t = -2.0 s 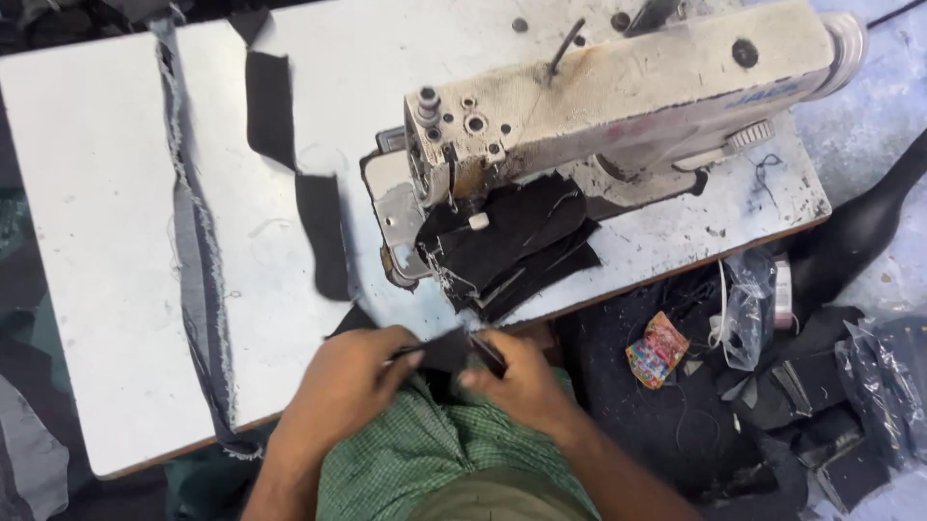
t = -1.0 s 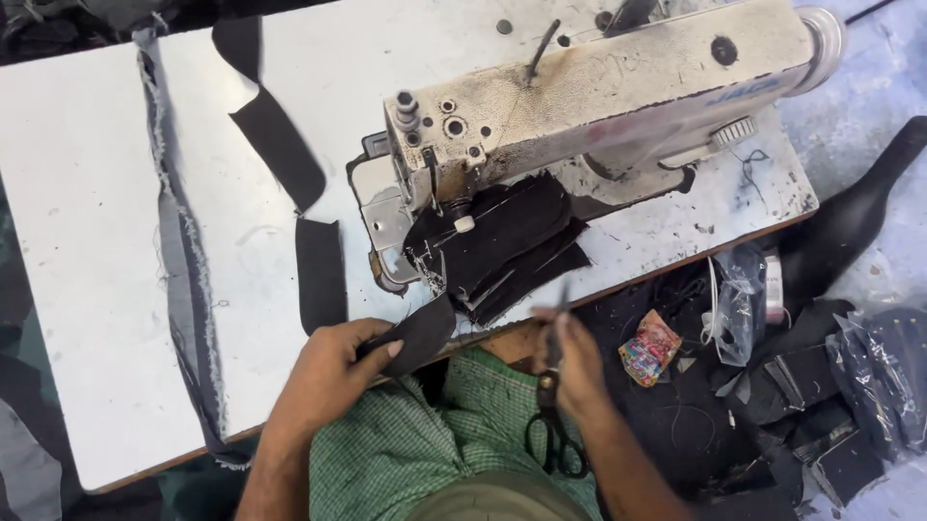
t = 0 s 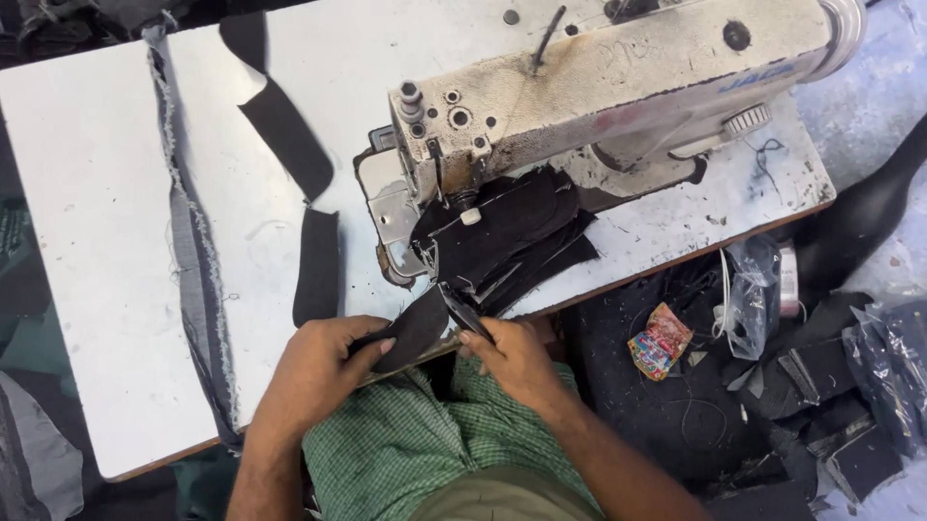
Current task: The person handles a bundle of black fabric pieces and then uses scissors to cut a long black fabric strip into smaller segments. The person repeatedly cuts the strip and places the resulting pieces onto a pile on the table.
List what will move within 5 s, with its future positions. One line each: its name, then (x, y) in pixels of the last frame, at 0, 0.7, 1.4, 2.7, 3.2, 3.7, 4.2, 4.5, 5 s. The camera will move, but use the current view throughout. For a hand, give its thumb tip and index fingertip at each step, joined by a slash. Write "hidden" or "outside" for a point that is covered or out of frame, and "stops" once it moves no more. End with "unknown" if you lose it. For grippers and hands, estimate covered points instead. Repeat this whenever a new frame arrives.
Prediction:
black scissors: (466, 316) (467, 300) (588, 206) (562, 219) (544, 301) (484, 297) (516, 335) (656, 314) (638, 247)
long strip of linked black fabric pieces: (317, 266) (308, 263) (293, 223) (341, 245) (354, 282) (359, 281) (354, 288) (313, 248) (364, 260)
left hand: (388, 347)/(389, 329) (382, 357)/(385, 338) (434, 313)/(418, 321) (433, 341)/(418, 341) (432, 339)/(428, 335) (429, 341)/(430, 340) (446, 381)/(443, 373) (415, 401)/(406, 385) (429, 333)/(428, 325)
right hand: (464, 333)/(461, 337) (462, 311)/(461, 326) (556, 214)/(573, 229) (528, 239)/(551, 206) (542, 317)/(522, 320) (479, 309)/(485, 324) (498, 349)/(491, 343) (598, 314)/(602, 323) (623, 247)/(601, 248)

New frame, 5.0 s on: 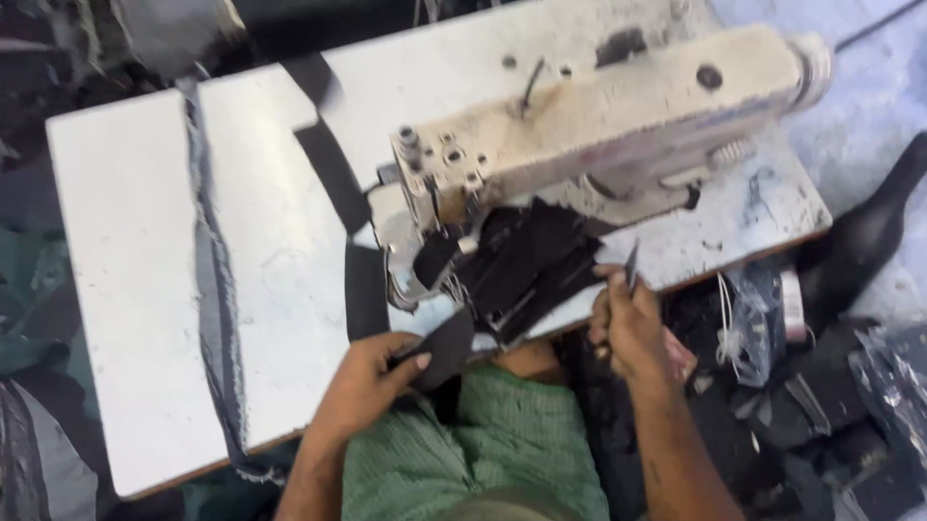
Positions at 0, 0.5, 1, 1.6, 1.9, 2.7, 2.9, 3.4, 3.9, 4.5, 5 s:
black scissors: (632, 275) (512, 342) (475, 321) (642, 288) (592, 251) (503, 331) (530, 347) (550, 394) (623, 230) (492, 334) (475, 325)
long strip of linked black fabric pieces: (365, 289) (372, 289) (365, 291) (353, 300) (358, 308) (345, 305) (341, 312) (364, 304) (331, 298) (352, 294) (357, 305)
left hand: (426, 360)/(426, 352) (421, 363)/(423, 356) (413, 370)/(413, 362) (406, 422)/(389, 419) (424, 368)/(421, 357) (401, 376)/(408, 379) (392, 383)/(399, 384) (454, 396)/(456, 400) (415, 368)/(411, 363) (415, 356)/(420, 360) (420, 376)/(425, 381)
right hand: (616, 275)/(596, 276) (515, 360)/(506, 360) (473, 332)/(487, 348) (599, 292)/(614, 319) (574, 256)/(588, 246) (504, 353)/(514, 382) (518, 356)/(517, 378) (525, 389)/(513, 367) (583, 231)/(587, 240) (490, 350)/(495, 370) (467, 335)/(478, 360)

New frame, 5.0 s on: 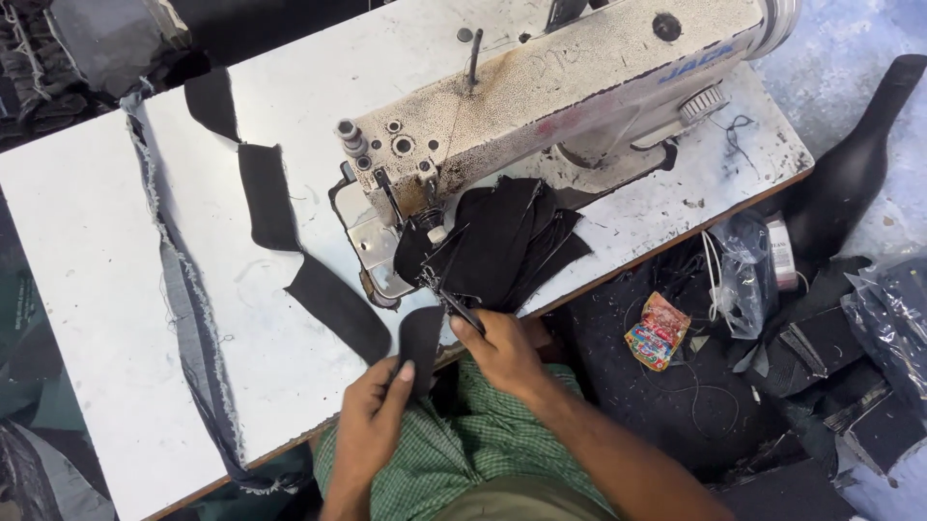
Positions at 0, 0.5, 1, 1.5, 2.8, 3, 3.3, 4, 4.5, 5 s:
black scissors: (462, 311) (624, 294) (550, 258) (456, 305) (518, 307) (484, 335) (464, 323) (535, 249) (563, 258) (533, 355)
long strip of linked black fabric pieces: (338, 307) (293, 277) (324, 303) (322, 301) (288, 238) (289, 237) (285, 235) (342, 329) (318, 337) (367, 331)
left hand: (410, 370)/(417, 373) (415, 409)/(401, 400) (405, 358)/(404, 351) (402, 362)/(403, 351) (409, 374)/(410, 362) (412, 373)/(412, 364) (411, 375)/(410, 366) (467, 299)/(454, 258) (435, 317)/(420, 281) (469, 367)/(453, 368)
right hand: (453, 322)/(470, 346) (569, 302)/(576, 309) (556, 282)/(551, 290) (459, 319)/(474, 332) (522, 331)/(523, 342) (484, 354)/(479, 361) (458, 335)/(471, 351) (508, 253)/(517, 215) (531, 269)/(529, 240) (495, 391)/(497, 377)

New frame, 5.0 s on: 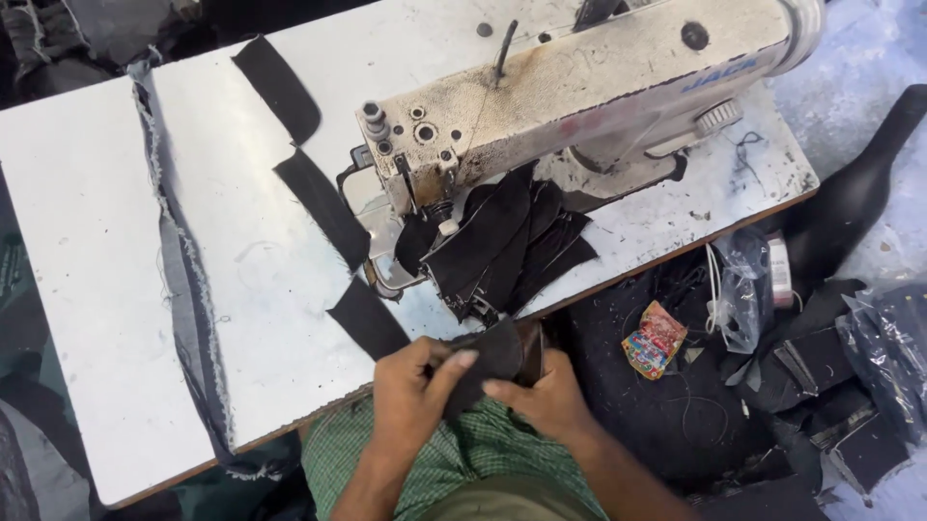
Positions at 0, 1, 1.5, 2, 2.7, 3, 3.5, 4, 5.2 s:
black scissors: (533, 355) (499, 329) (486, 326) (477, 322) (572, 207) (518, 306) (462, 318) (458, 311) (567, 249)
long strip of linked black fabric pieces: (368, 318) (364, 278) (363, 281) (355, 281) (352, 284) (354, 287) (355, 286) (353, 284) (337, 237)
left hand: (470, 362)/(453, 362) (414, 362)/(413, 347) (414, 365)/(413, 350) (403, 372)/(400, 360) (417, 354)/(416, 350) (415, 351)/(417, 353) (406, 352)/(412, 359) (406, 354)/(414, 357) (412, 333)/(407, 323)
right hand: (493, 387)/(495, 374) (508, 349)/(500, 345) (487, 345)/(485, 344) (468, 338)/(475, 346) (556, 211)/(574, 204) (528, 330)/(521, 331) (464, 332)/(472, 344) (456, 324)/(464, 345) (569, 271)/(556, 268)

